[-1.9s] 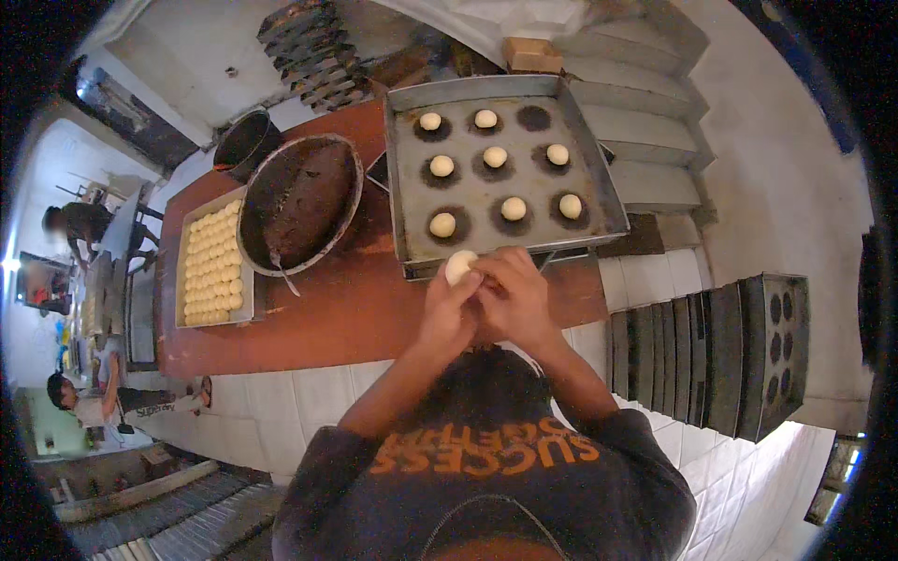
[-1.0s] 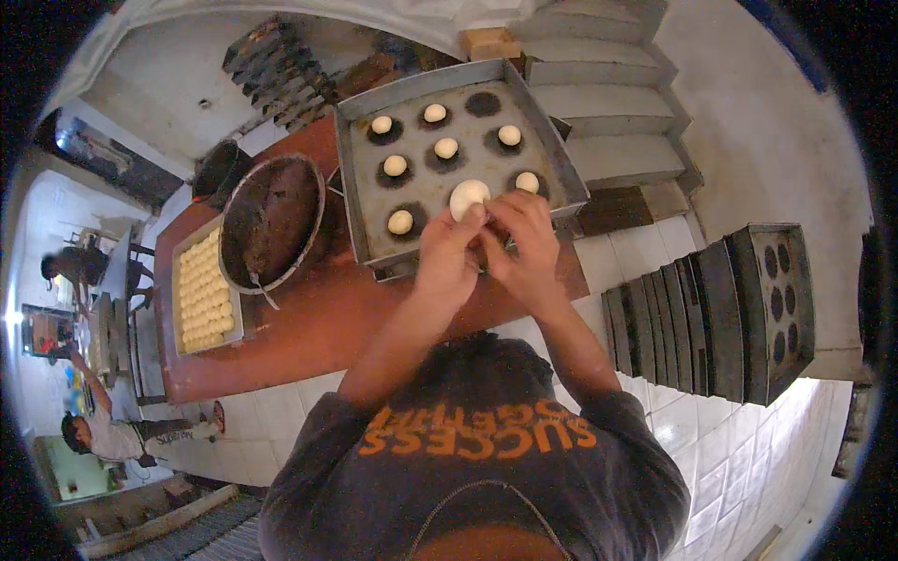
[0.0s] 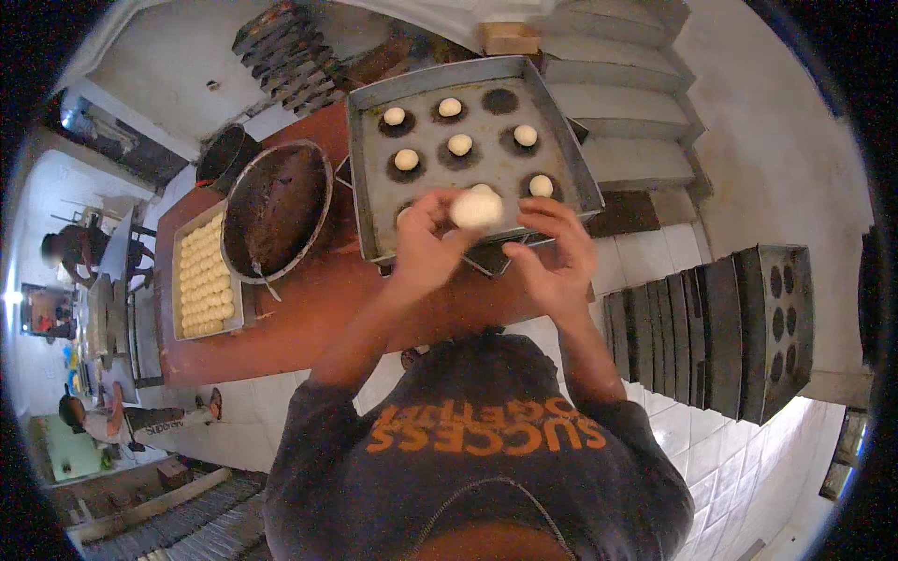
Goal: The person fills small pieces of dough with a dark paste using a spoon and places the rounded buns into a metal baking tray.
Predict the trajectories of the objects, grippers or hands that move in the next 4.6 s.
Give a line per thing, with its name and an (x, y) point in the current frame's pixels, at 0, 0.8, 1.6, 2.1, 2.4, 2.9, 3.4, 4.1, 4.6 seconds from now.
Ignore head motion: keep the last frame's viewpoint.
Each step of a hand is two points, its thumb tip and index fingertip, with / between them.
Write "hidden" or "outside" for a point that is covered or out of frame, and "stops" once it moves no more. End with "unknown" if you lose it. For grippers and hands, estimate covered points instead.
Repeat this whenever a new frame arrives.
round dough bun: (476, 210) (519, 240) (500, 91) (499, 93) (499, 93) (499, 93) (499, 93) hidden hidden
metal baking tray with nine dark spots: (782, 323) (782, 323) (782, 323) (782, 323) (782, 323) (787, 316) (838, 280) (472, 112) (476, 120)
left hand: (478, 224)/(469, 196) (500, 257)/(510, 245) (375, 322)/(367, 315) (372, 307)/(367, 298) (426, 311)/(431, 301) (588, 314)/(591, 307) (691, 244)/(690, 234) (448, 204)/(408, 181) (365, 281)/(361, 249)
right hand: (515, 236)/(522, 212) (551, 225)/(510, 215) (502, 87)/(504, 74) (530, 130)/(525, 117) (641, 312)/(650, 307) (773, 338)/(774, 356) unknown

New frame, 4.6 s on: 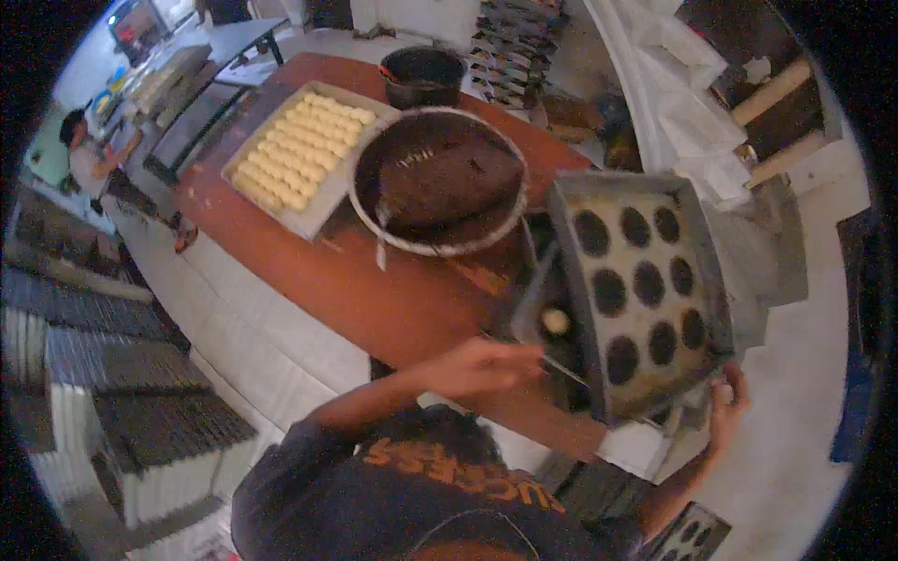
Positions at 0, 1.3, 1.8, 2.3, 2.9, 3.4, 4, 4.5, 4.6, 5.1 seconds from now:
greasing brush with red handle: (386, 70) (415, 63) (620, 104) (635, 241) (713, 247) (685, 253) (699, 300) (708, 298) (651, 306) (725, 336)
left hand: (514, 364)/(523, 326) (306, 214)/(305, 206) (308, 198)/(307, 191) (580, 384)/(599, 347) (572, 377)/(587, 356) (579, 373)/(592, 349) (583, 373)/(589, 347) stops
right hand: (714, 379)/(726, 362) (440, 66)/(446, 64) (680, 147)/(678, 150) (622, 241)/(620, 238) (680, 218)/(679, 219) (648, 221)/(646, 222) (668, 271)/(670, 269) (678, 274)/(681, 275) (627, 290)/(628, 285) (698, 311)/(699, 309)

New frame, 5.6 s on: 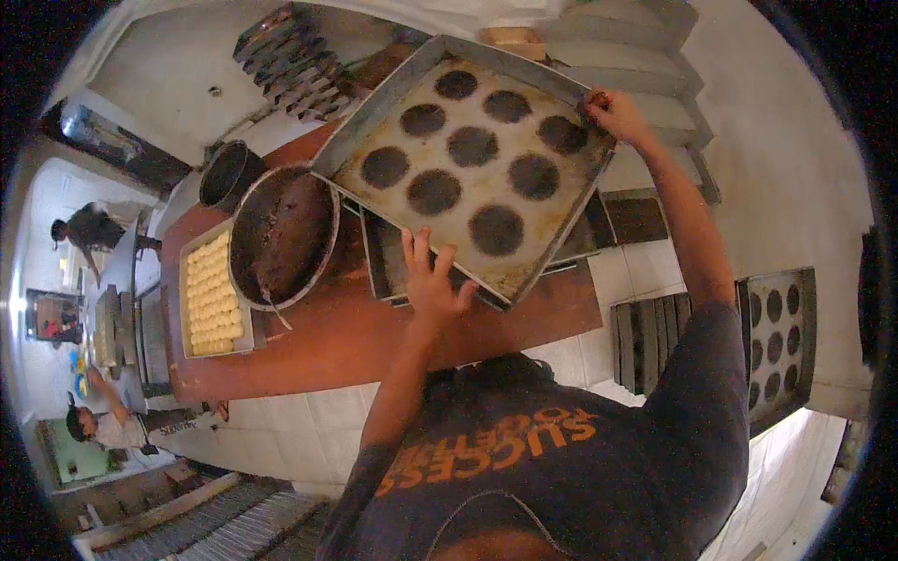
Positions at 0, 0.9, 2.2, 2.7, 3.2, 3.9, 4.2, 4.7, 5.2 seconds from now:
greasing brush with red handle: (582, 114) (212, 178) hidden hidden hidden hidden hidden hidden (166, 248)
round dough bun: hidden hidden (219, 375) (284, 385) (306, 356) (262, 304) (236, 302) (256, 308) (289, 310)
metal spoon: (276, 311) (276, 311) (276, 311) (290, 274) (328, 236) (262, 286) (263, 291) (272, 307) (272, 307)
left hand: (477, 278)/(452, 248) (228, 344)/(221, 346) (209, 377)/(214, 369) (285, 386)/(279, 378) (310, 360)/(305, 355) (254, 311)/(264, 302) (228, 310)/(236, 299) (239, 323)/(257, 306) (277, 305)/(287, 291)
right hand: (582, 109)/(583, 105) (214, 173)/(217, 163) (280, 327)/(282, 309) (305, 285)/(299, 272) (341, 239)/(341, 236) (275, 290)/(269, 284) (277, 297)/(269, 289) (261, 292)/(262, 287) (296, 323)/(290, 305)

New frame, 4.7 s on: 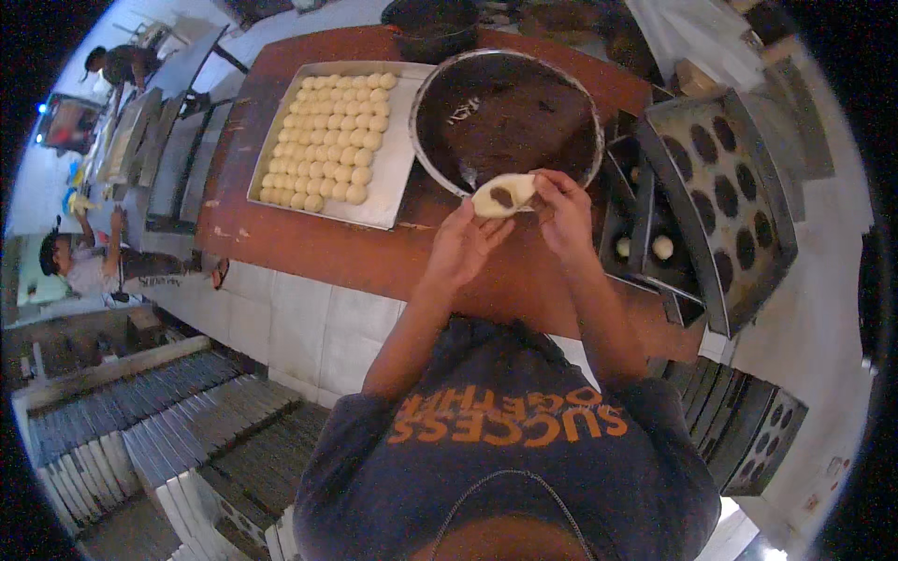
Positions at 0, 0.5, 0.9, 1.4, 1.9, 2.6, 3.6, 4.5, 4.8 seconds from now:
round dough bun: (504, 195) (597, 238) (621, 259) (523, 260) (489, 295) (607, 340) (705, 368) (736, 402) (729, 400)
left hand: (467, 200)/(497, 192) (588, 224)/(598, 214) (617, 263)/(618, 251) (517, 260)/(531, 256) (489, 304)/(499, 292) (622, 346)/(624, 334) (712, 378)/(711, 367) (728, 412)/(740, 414) (721, 409)/(733, 406)
right hand: (532, 184)/(526, 176) (605, 260)/(614, 238) (623, 282)/(634, 265) (531, 281)/(536, 268) (492, 317)/(495, 306) (616, 355)/(626, 344) (708, 386)/(718, 385) (748, 395)/(741, 387) (743, 397)/(732, 389)

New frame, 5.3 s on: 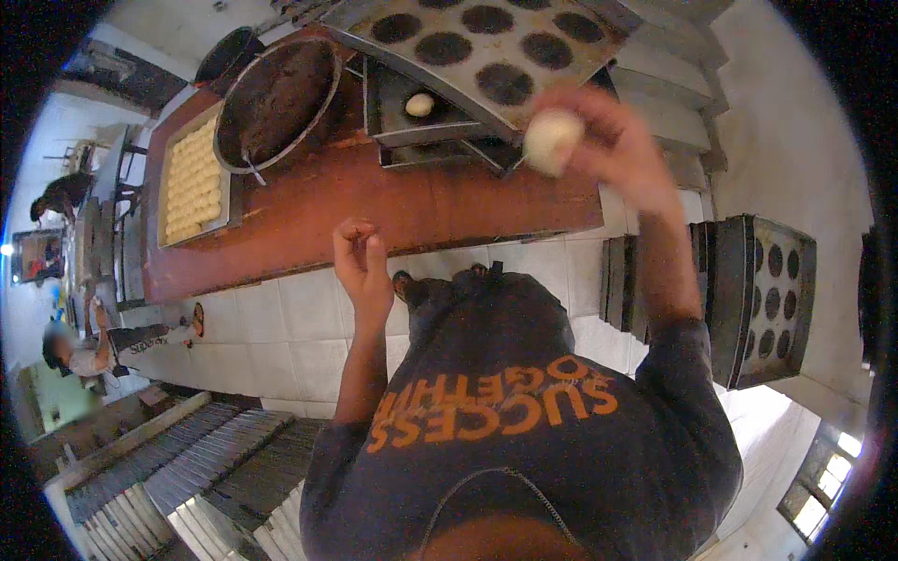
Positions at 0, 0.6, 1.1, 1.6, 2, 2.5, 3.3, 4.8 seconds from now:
round dough bun: (553, 140) (496, 77) (510, 76) stops
round dough bun: (213, 212) (213, 212) (217, 205) (198, 228) (257, 251) (279, 236) (242, 184) (265, 133)
metal spoon: (253, 167) (253, 167) (253, 167) (255, 153) (303, 101) (327, 100) (260, 147) (260, 159)
left hand: (377, 237)/(370, 230) (296, 242)/(297, 240) (215, 214)/(209, 217) (191, 225)/(198, 219) (260, 249)/(264, 244) (281, 242)/(275, 235) (233, 186)/(243, 180) (247, 130)/(269, 114)
right hand: (559, 154)/(539, 105) (508, 72)/(503, 60) (276, 199)/(285, 184) (275, 170)/(276, 153) (324, 96)/(324, 89) (335, 101)/(344, 98) (269, 147)/(275, 149) (261, 139)/(261, 122)

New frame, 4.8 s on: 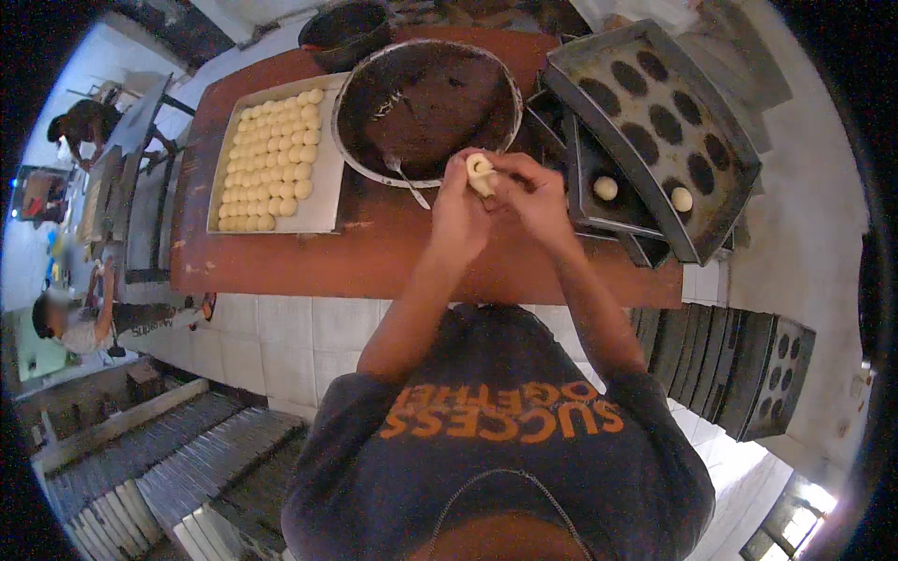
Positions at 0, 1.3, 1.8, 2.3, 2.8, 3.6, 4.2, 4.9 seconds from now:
round dough bun: (480, 173) (490, 221) (417, 206) (401, 204) (452, 208) (623, 253) (726, 285) (707, 256)
left hand: (458, 159)/(477, 148) (499, 219)/(506, 209) (417, 203)/(443, 194) (406, 210)/(422, 200) (448, 215)/(464, 205) (628, 267)/(627, 235) (713, 305)/(733, 301) (698, 279)/(707, 263)
right hand: (489, 184)/(488, 161) (509, 233)/(511, 218) (435, 219)/(432, 214) (420, 227)/(413, 214) (467, 231)/(469, 216) (678, 271)/(692, 246) (739, 268)/(721, 263) (720, 246)/(700, 235)

